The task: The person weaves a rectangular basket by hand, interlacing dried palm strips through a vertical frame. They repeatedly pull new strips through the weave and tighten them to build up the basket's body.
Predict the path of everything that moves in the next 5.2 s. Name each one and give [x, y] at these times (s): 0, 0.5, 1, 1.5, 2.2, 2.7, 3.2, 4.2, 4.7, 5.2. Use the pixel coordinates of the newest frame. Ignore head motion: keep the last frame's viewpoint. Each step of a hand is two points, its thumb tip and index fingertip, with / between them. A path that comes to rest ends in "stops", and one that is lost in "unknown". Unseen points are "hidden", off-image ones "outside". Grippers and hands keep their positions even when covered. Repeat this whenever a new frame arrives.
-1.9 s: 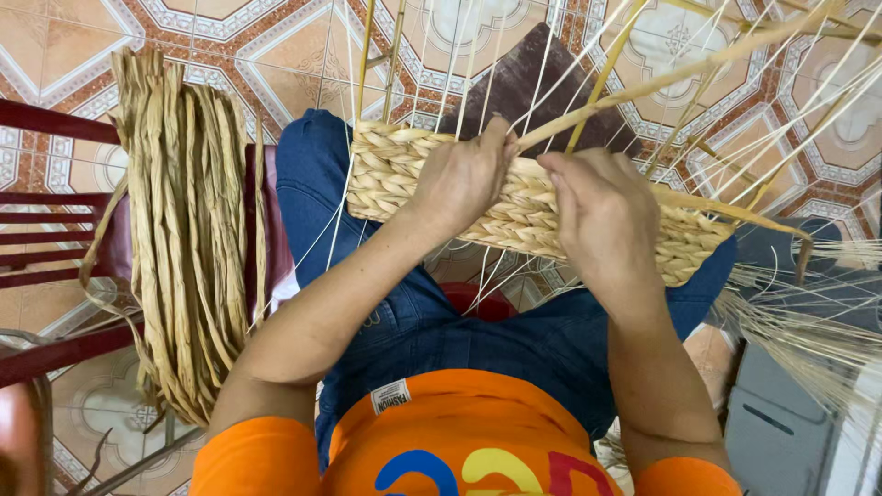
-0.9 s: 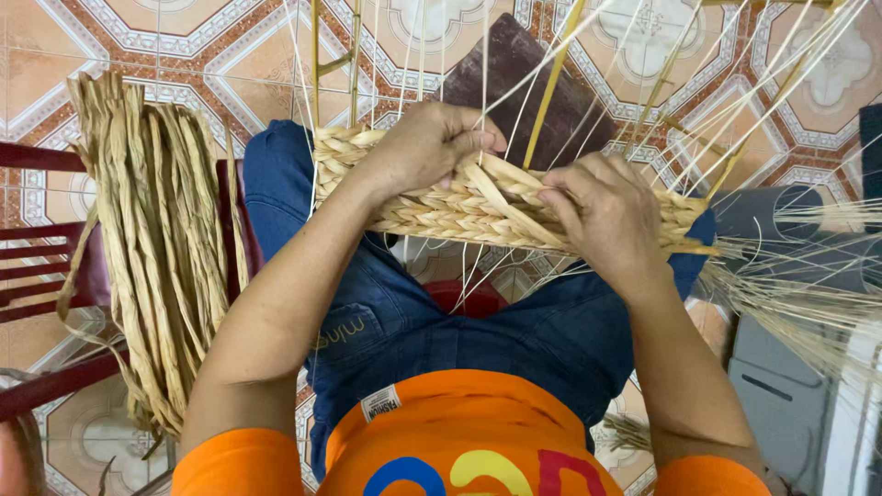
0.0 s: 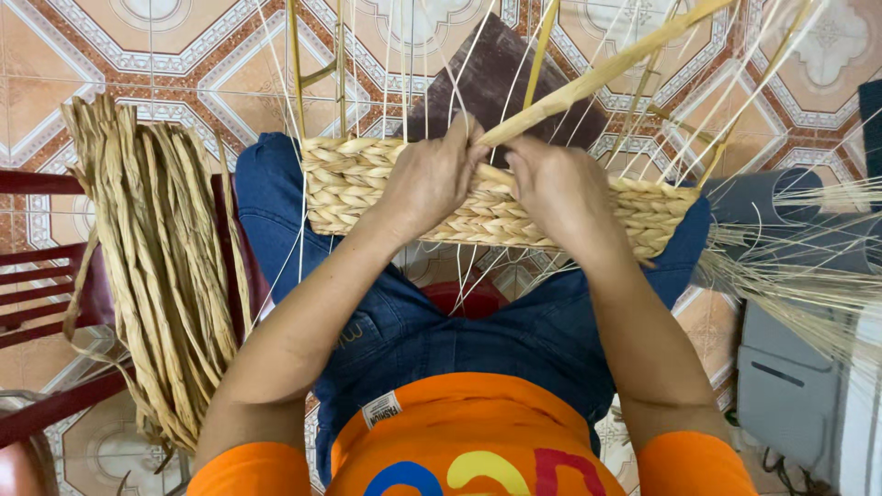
woven rectangular basket with frame: [493, 200] [492, 202] [486, 203] [485, 198] [492, 200] [481, 198] [489, 203] [476, 198] [469, 201] [475, 204]
dried palm strip with dark tip: [599, 76] [627, 146] [572, 201] [684, 213] [611, 225] [572, 223] [635, 129] [644, 182] [578, 186] [680, 239]
short dried palm strip: [496, 176] [537, 213] [554, 239] [605, 156] [559, 68] [588, 179] [535, 181] [574, 235] [558, 235] [589, 139]
left hand: [485, 147]/[472, 142] [491, 148]/[485, 149] [475, 115]/[486, 127] [495, 167]/[494, 158] [505, 155]/[502, 152] [475, 141]/[477, 112] [519, 165]/[509, 156] [519, 162]/[521, 154] [529, 141]/[534, 145] [538, 159]/[532, 164]
right hand: [509, 158]/[499, 144] [612, 147]/[582, 141] [589, 215]/[597, 218] [577, 151]/[566, 141] [537, 115]/[555, 73] [576, 216]/[566, 200] [548, 161]/[543, 139] [692, 183]/[693, 152] [581, 200]/[596, 178] [563, 146]/[556, 125]

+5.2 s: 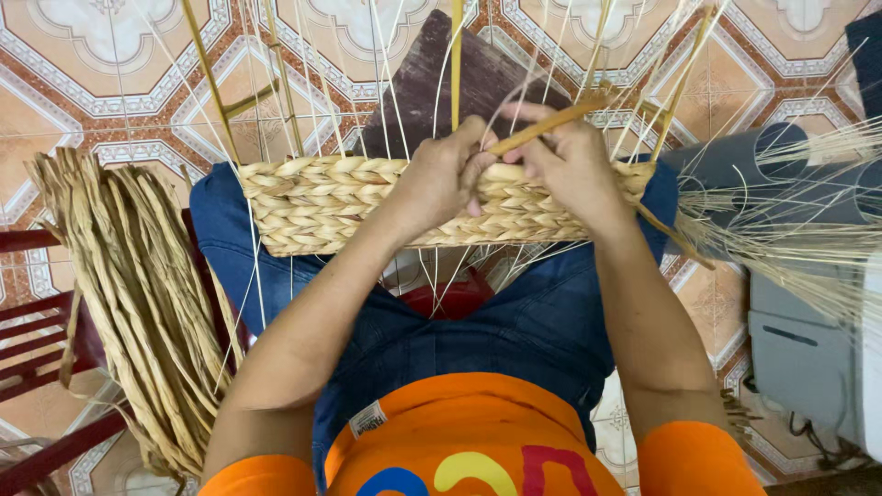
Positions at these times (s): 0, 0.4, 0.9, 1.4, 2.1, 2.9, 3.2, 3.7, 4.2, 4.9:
woven rectangular basket with frame: [441, 207] [437, 207] [437, 207] [437, 203] [437, 205] [439, 207] [438, 209] [445, 204] [430, 208] [422, 195]
dried palm strip with dark tip: [648, 218] [545, 191] [563, 202] [559, 183] [639, 116] [569, 176] [572, 175] [569, 191] [598, 233] [591, 207]
short dried palm strip: [544, 127] [532, 154] [544, 168] [560, 139] [550, 202] [550, 202] [548, 204] [564, 147] [572, 170] hidden
left hand: [494, 154]/[490, 160] [498, 155]/[495, 156] [474, 138]/[474, 128] [494, 138]/[488, 116] [514, 157]/[509, 157] [536, 138]/[536, 159] [507, 145]/[505, 130] [543, 167]/[534, 157] [554, 168]/[559, 168] [219, 207]/[223, 194]
right hand: [522, 137]/[512, 117] [533, 160]/[541, 136] [566, 182]/[579, 174] [580, 193]/[579, 178] [575, 104]/[575, 98] [589, 179]/[593, 179] [588, 205]/[600, 183] [571, 150]/[566, 132] [585, 165]/[595, 149] [669, 188]/[668, 188]

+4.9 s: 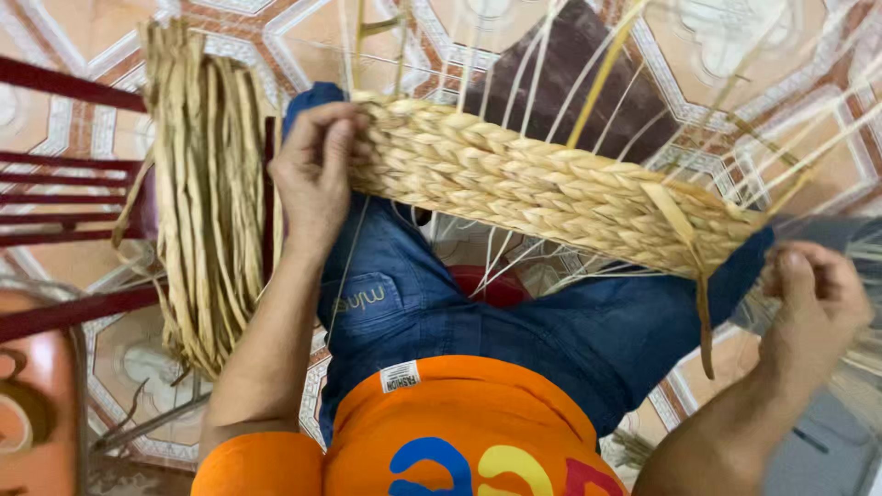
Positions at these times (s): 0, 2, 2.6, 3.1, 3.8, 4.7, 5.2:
woven rectangular basket with frame: [537, 186] [539, 193] [538, 191] [530, 192] [525, 196] [523, 196] [539, 194]
dried palm strip with dark tip: [692, 255] [677, 272] [646, 221] [619, 214] [830, 218] [695, 273] [657, 216]
long dried palm strip: hidden [721, 204] [817, 279] [797, 275] [837, 283] [719, 207] [794, 233]
left hand: [343, 131]/[351, 120] [661, 178]/[661, 164] [653, 179]/[653, 168] [647, 196]/[645, 184] [672, 176]/[662, 170] [681, 190]/[688, 190] [677, 177]/[684, 155]
right hand: [791, 264]/[789, 264] [857, 266]/outside [693, 191]/[698, 178] [645, 187]/[658, 180] [729, 205]/[735, 193] [728, 228]/[733, 216] [698, 236]/[725, 219]

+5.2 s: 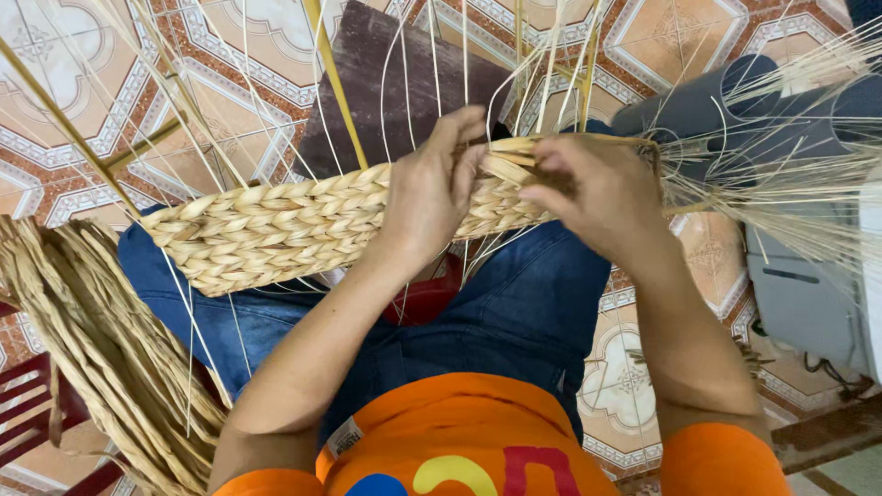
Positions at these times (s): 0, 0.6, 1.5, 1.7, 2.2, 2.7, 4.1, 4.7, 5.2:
dried palm strip with dark tip: [513, 171] [688, 170] [590, 222] [590, 225] [581, 216] [589, 152] [596, 137] [706, 149] [597, 174]
long dried palm strip: [606, 141] [597, 69] [588, 144] [588, 156] [605, 157] [747, 149] [604, 174] [613, 67] [732, 6]
left hand: [479, 143]/[477, 119] [504, 143]/[491, 136] [528, 144]/[530, 137] [540, 131]/[542, 121] [496, 114]/[490, 102] [550, 148]/[547, 139] [506, 105]/[515, 111] [554, 129]/[539, 120] [542, 126]/[540, 125]
right hand: [530, 183]/[547, 156] [540, 137]/[534, 125] [591, 159]/[603, 104] [620, 147]/[648, 69] [625, 148]/[624, 137] [603, 146]/[601, 138] [630, 142]/[633, 138] [587, 136]/[587, 130] [720, 92]/[701, 94]

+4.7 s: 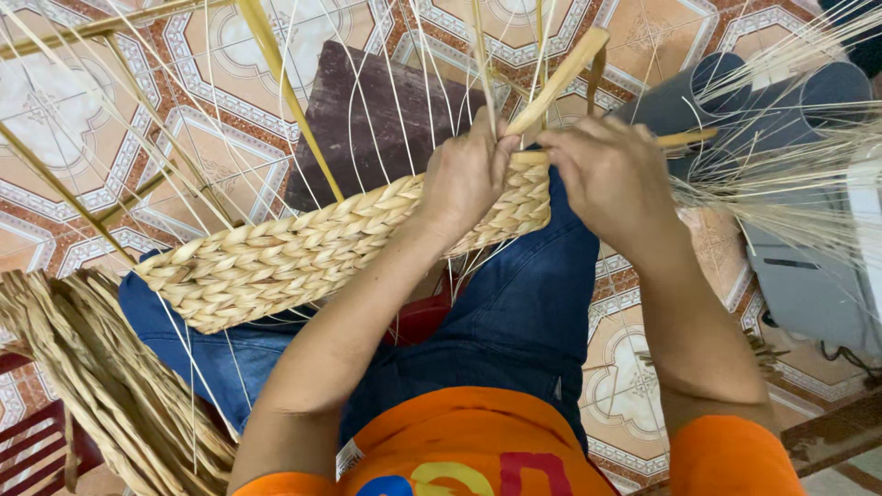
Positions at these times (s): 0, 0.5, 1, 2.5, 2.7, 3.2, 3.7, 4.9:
dried palm strip with dark tip: [668, 141] [570, 174] [599, 183] [537, 88] [517, 63] [498, 52] [617, 95] [520, 89]
long dried palm strip: [565, 72] [670, 2] [715, 127] [714, 164] [718, 189] [726, 189] [727, 198] [696, 102]
left hand: [517, 136]/[502, 128] [506, 134]/[505, 132] [519, 133]/[527, 137] [529, 139]/[508, 119] [521, 136]/[508, 87] [530, 126]/[526, 122] [517, 110]/[506, 99] [520, 132]/[511, 116]
right hand: [546, 141]/[546, 134] [669, 86]/[650, 89] [584, 150]/[582, 153] [556, 128]/[553, 139] [549, 154]/[556, 165] [537, 113]/[525, 90] [597, 108]/[614, 60] [545, 114]/[548, 98]

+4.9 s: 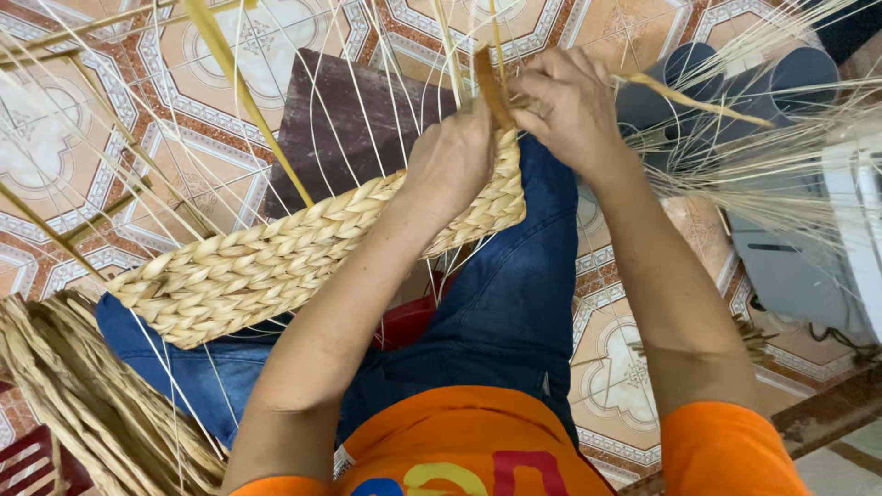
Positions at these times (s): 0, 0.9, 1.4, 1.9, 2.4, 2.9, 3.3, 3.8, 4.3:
dried palm strip with dark tip: [491, 90] [515, 135] [516, 129] [474, 66] [423, 129] [384, 172] [459, 143] [442, 160] [444, 171]
long dried palm strip: [661, 91] [475, 151] [352, 348] [403, 335] [400, 344] [359, 335] [270, 143] [329, 16] [236, 105]
left hand: [492, 132]/[482, 117] [486, 183]/[471, 160] [383, 327]/[387, 350] [481, 128]/[483, 101] [464, 141]/[463, 108] [463, 175]/[464, 131] [428, 110]/[449, 119] [378, 62]/[407, 32] [396, 180]/[390, 169]
right hand: [516, 113]/[518, 97] [504, 143]/[516, 96] [513, 140]/[499, 112] [502, 117]/[495, 105] [498, 119]/[487, 107] [518, 90]/[515, 82] [475, 115]/[471, 108] [482, 109]/[470, 105] [476, 108]/[483, 103]

